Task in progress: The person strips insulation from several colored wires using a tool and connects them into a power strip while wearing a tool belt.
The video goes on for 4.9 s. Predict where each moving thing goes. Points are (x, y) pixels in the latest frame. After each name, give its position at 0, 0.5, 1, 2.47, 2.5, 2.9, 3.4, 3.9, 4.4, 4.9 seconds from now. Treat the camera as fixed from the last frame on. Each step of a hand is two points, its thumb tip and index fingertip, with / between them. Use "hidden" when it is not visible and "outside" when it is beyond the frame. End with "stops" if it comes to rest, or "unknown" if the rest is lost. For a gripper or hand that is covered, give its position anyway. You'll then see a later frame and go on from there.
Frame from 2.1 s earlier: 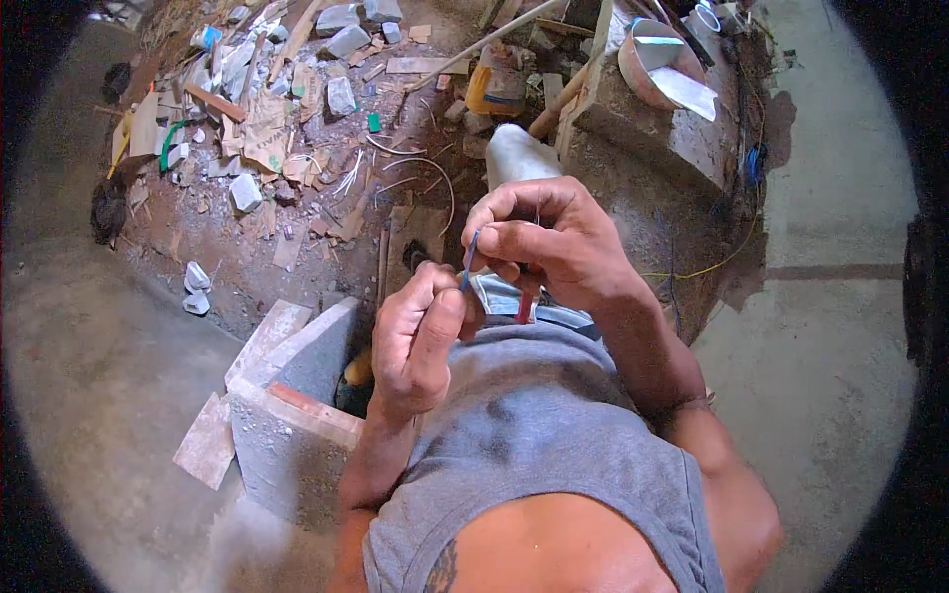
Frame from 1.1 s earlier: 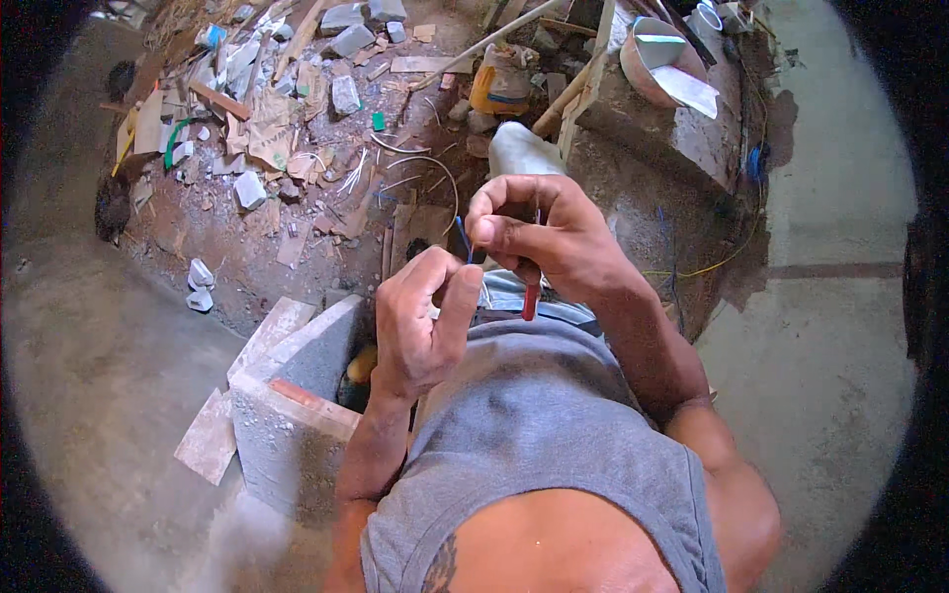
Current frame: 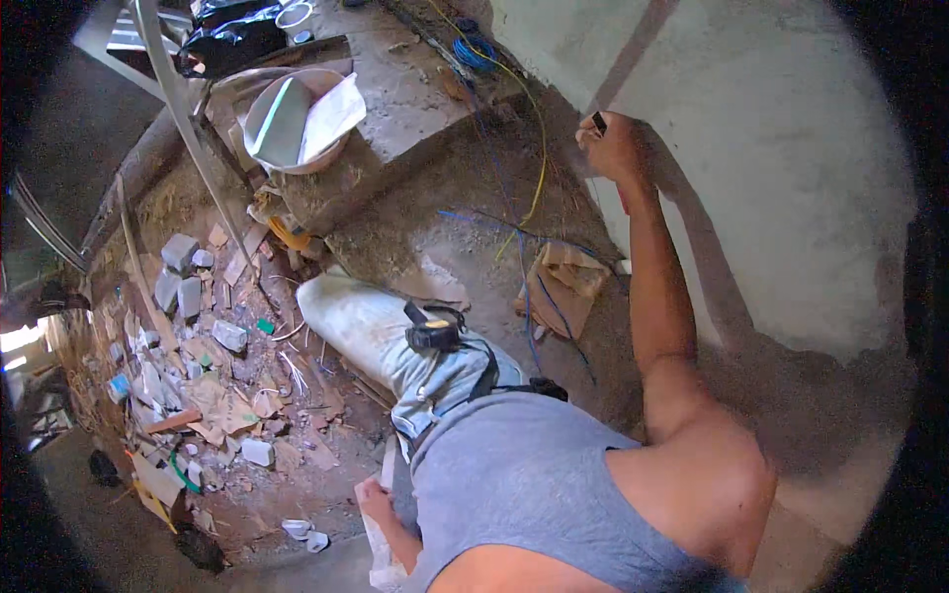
red-handled utility knife: (599, 126) (465, 37) hidden (550, 140) (559, 139) (513, 277) (385, 272) (404, 382) (395, 380) (391, 411)
yellow insulated wire: (540, 130) (540, 130) (538, 173) (530, 92) (538, 95) (473, 152) (303, 230) (315, 261) (298, 287) (288, 286)
left hand: (372, 476)/(375, 478) (372, 479)/(379, 482) (380, 477)/(382, 479) (345, 421)/(341, 417) (342, 420)/(337, 416) (346, 360)/(334, 343) (366, 379)/(375, 373) (348, 394)/(349, 373) (353, 411)/(365, 402) (342, 419)/(355, 414)
right hand: (583, 129)/(588, 127) (455, 42)/(463, 34) (436, 36)/(447, 43) (522, 75)/(532, 78) (526, 69)/(536, 72) (465, 166)/(465, 172) (307, 161)/(315, 164) (360, 375)/(350, 363) (338, 374)/(336, 367) (344, 410)/(342, 404)

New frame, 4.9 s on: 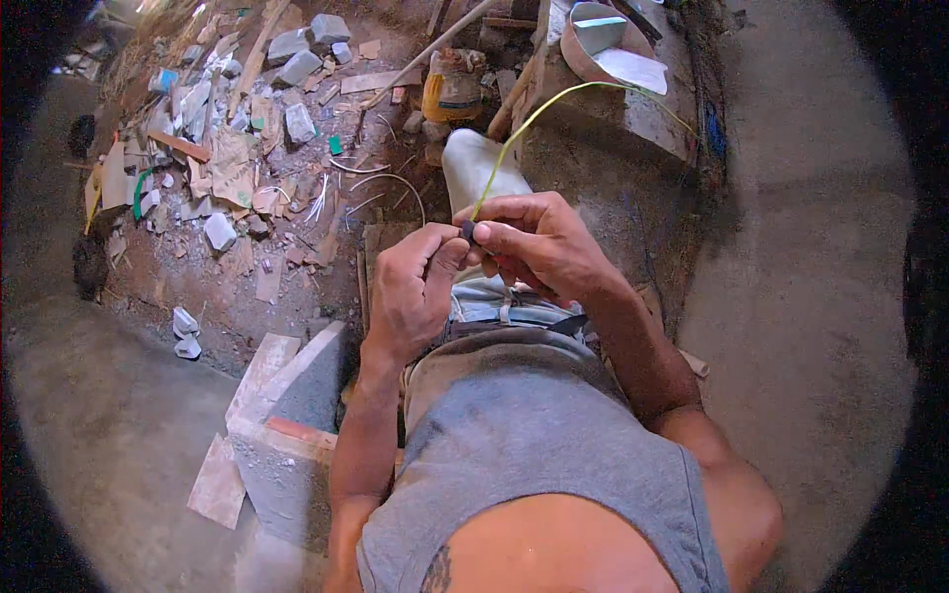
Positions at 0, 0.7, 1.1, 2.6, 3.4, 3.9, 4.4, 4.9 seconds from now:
red-handled utility knife: (512, 267) (510, 266) (499, 258) (549, 245) (575, 231) (585, 228) (602, 226) (625, 213)
yellow insulated wire: (546, 105) (539, 112) (530, 119) (521, 152) (538, 171) (549, 177) (557, 192) (561, 202)
left hand: (463, 233)/(464, 244) (455, 241)/(457, 252) (456, 245)/(453, 257) (458, 281)/(453, 285) (451, 312)/(447, 317) (444, 325)/(440, 326) (442, 337)/(436, 338) (437, 344)/(432, 347)
right hand: (480, 227)/(462, 225) (477, 231)/(463, 236) (477, 227)/(467, 236) (510, 176)/(500, 182) (547, 161)/(538, 168) (563, 161)/(554, 161) (587, 160)/(578, 158) (616, 146)/(607, 149)

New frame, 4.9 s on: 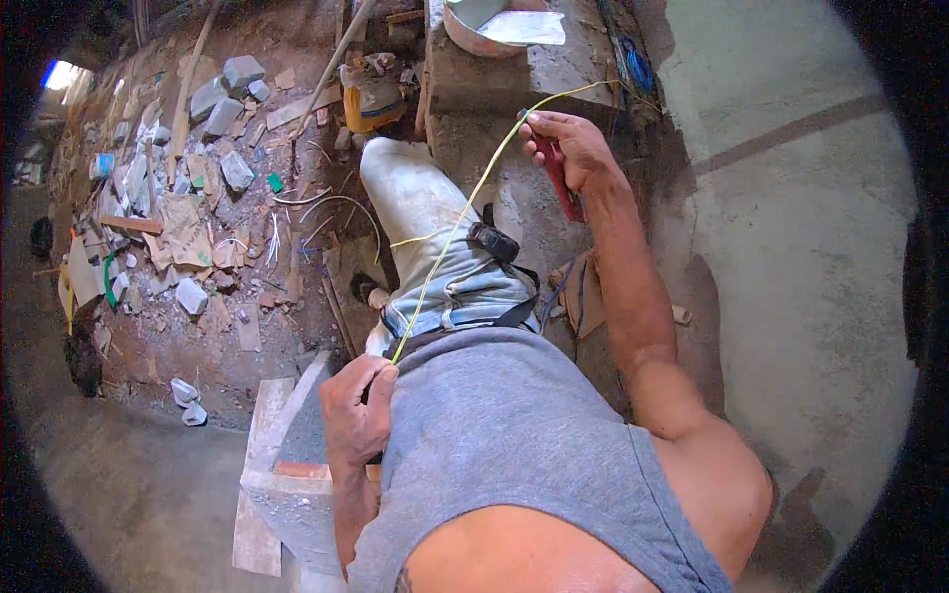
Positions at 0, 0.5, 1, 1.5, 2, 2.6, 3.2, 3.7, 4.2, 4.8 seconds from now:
red-handled utility knife: (559, 178) (581, 178) (604, 185) (612, 183) (614, 188) (495, 236) (487, 233) (468, 236) (445, 246) (449, 228)
yellow insulated wire: (479, 188) (490, 201) (502, 218) (508, 219) (499, 179) (462, 159) (424, 193) (390, 215) (366, 223) (368, 232)
left hand: (389, 366)/(386, 369) (381, 378)/(379, 382) (381, 388)/(378, 389) (374, 392)/(370, 394) (353, 374)/(346, 371) (436, 187)/(432, 176) (393, 225)/(390, 234) (366, 254)/(364, 256) (360, 256)/(359, 256) (368, 282)/(364, 282)
right hand: (531, 112)/(523, 117) (562, 111)/(555, 114) (590, 118)/(581, 120) (597, 119)/(589, 121) (592, 130)/(585, 135) (461, 169)/(448, 179) (435, 175)/(428, 191) (398, 197)/(399, 207) (373, 219)/(376, 228) (365, 187)/(365, 198)

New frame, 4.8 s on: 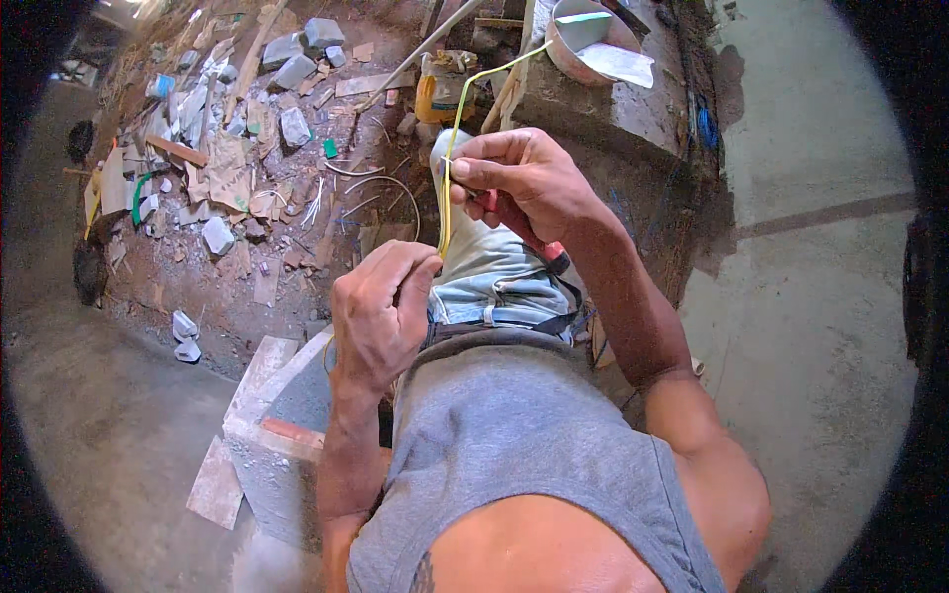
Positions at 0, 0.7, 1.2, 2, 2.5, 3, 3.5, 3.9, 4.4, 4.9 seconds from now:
red-handled utility knife: (522, 225) (525, 197) (535, 188) (439, 205) (426, 206) (478, 234) (519, 221) (525, 212) (515, 216) (480, 217)
yellow insulated wire: (446, 208) (447, 195) (439, 193) (435, 173) (429, 176) (433, 183) (442, 197) (440, 201) (425, 210) (420, 203)
left hand: (434, 254)/(429, 254) (432, 288)/(428, 286) (434, 297)/(439, 285) (427, 223)/(424, 203) (412, 235)/(419, 216) (422, 248)/(423, 233) (426, 266)/(429, 249) (420, 283)/(419, 268) (409, 293)/(406, 274) (402, 229)/(405, 224)
right hand: (455, 165)/(449, 176) (471, 126)/(463, 136) (498, 108)/(479, 110) (445, 189)/(430, 188) (436, 195)/(417, 191) (442, 187)/(424, 192) (466, 153)/(455, 164) (467, 145)/(457, 155) (451, 155)/(448, 167) (438, 178)/(439, 189)

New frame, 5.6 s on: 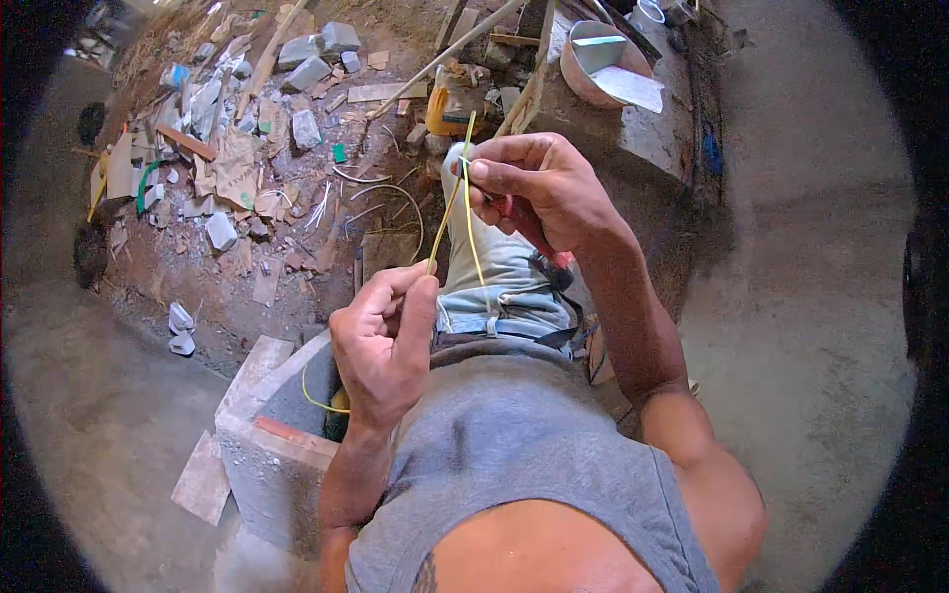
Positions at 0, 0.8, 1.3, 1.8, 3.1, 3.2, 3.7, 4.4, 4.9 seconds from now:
red-handled utility knife: (526, 225) (522, 225) (524, 218) (517, 212) (457, 344) (448, 364) (447, 263) (580, 128) (791, 135)
yellow insulated wire: (446, 219) (433, 236) (435, 242) (426, 245) (384, 285) (363, 295) (356, 257) (321, 317) (357, 348)
bare copper wire: hidden hidden hidden hidden hidden hidden hidden (482, 205) (618, 176)
left hand: (428, 276)/(429, 266) (403, 298)/(408, 287) (403, 309)/(406, 297) (391, 321)/(393, 310) (368, 330)/(368, 317) (356, 320)/(344, 289) (340, 290)/(349, 292) (284, 342)/(292, 337) (250, 394)/(248, 398)
right hand: (472, 164)/(459, 171) (463, 173)/(450, 177) (464, 169)/(459, 185) (464, 168)/(454, 175) (376, 259)/(376, 270) (357, 307)/(365, 322) (383, 189)/(377, 184) (672, 30)/(649, 4) (820, 120)/(817, 118)

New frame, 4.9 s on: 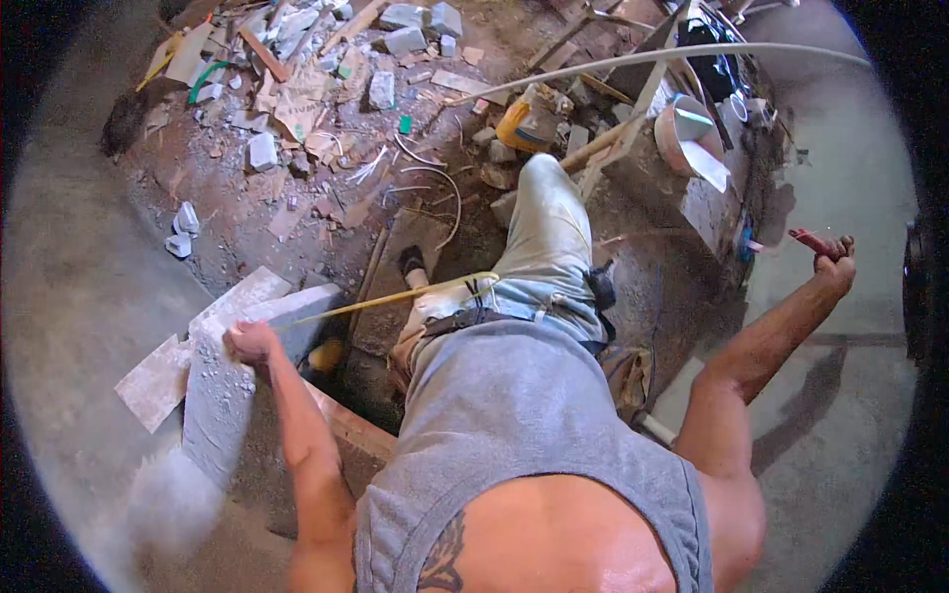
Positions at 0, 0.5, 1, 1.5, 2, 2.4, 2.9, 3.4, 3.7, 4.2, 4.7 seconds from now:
red-handled utility knife: (814, 243) (791, 297) (707, 285) (482, 216) (465, 207) (516, 236) (522, 271) (546, 285) (648, 275) (828, 447) (843, 487)
yellow insulated wire: (389, 299) (394, 309) (492, 232) (455, 214) (428, 196) (409, 217) (406, 248) (388, 224) (261, 195) hidden hidden
bare copper wire: (652, 234) (691, 300) (665, 299) (671, 299) (671, 296) (461, 238) (461, 267) (478, 272) (606, 258) (743, 408) (792, 489)
left hand: (238, 319)/(234, 322) (298, 241)/(285, 222) (513, 225)/(504, 203) (432, 161)/(451, 171) (384, 134)/(399, 143) (429, 224)/(413, 236) (393, 244)/(355, 249) (362, 214)/(339, 222) (158, 137)/(159, 130) (419, 165)/(414, 136) (513, 207)/(517, 182)
right hand: (843, 238)/(841, 235) (815, 245)/(809, 242) (706, 212)/(701, 201) (467, 210)/(470, 212) (447, 205)/(452, 214) (486, 235)/(488, 239) (487, 274)/(493, 276) (506, 282)/(514, 282) (600, 258)/(600, 261) (890, 391)/(886, 380) (886, 367)/(881, 366)

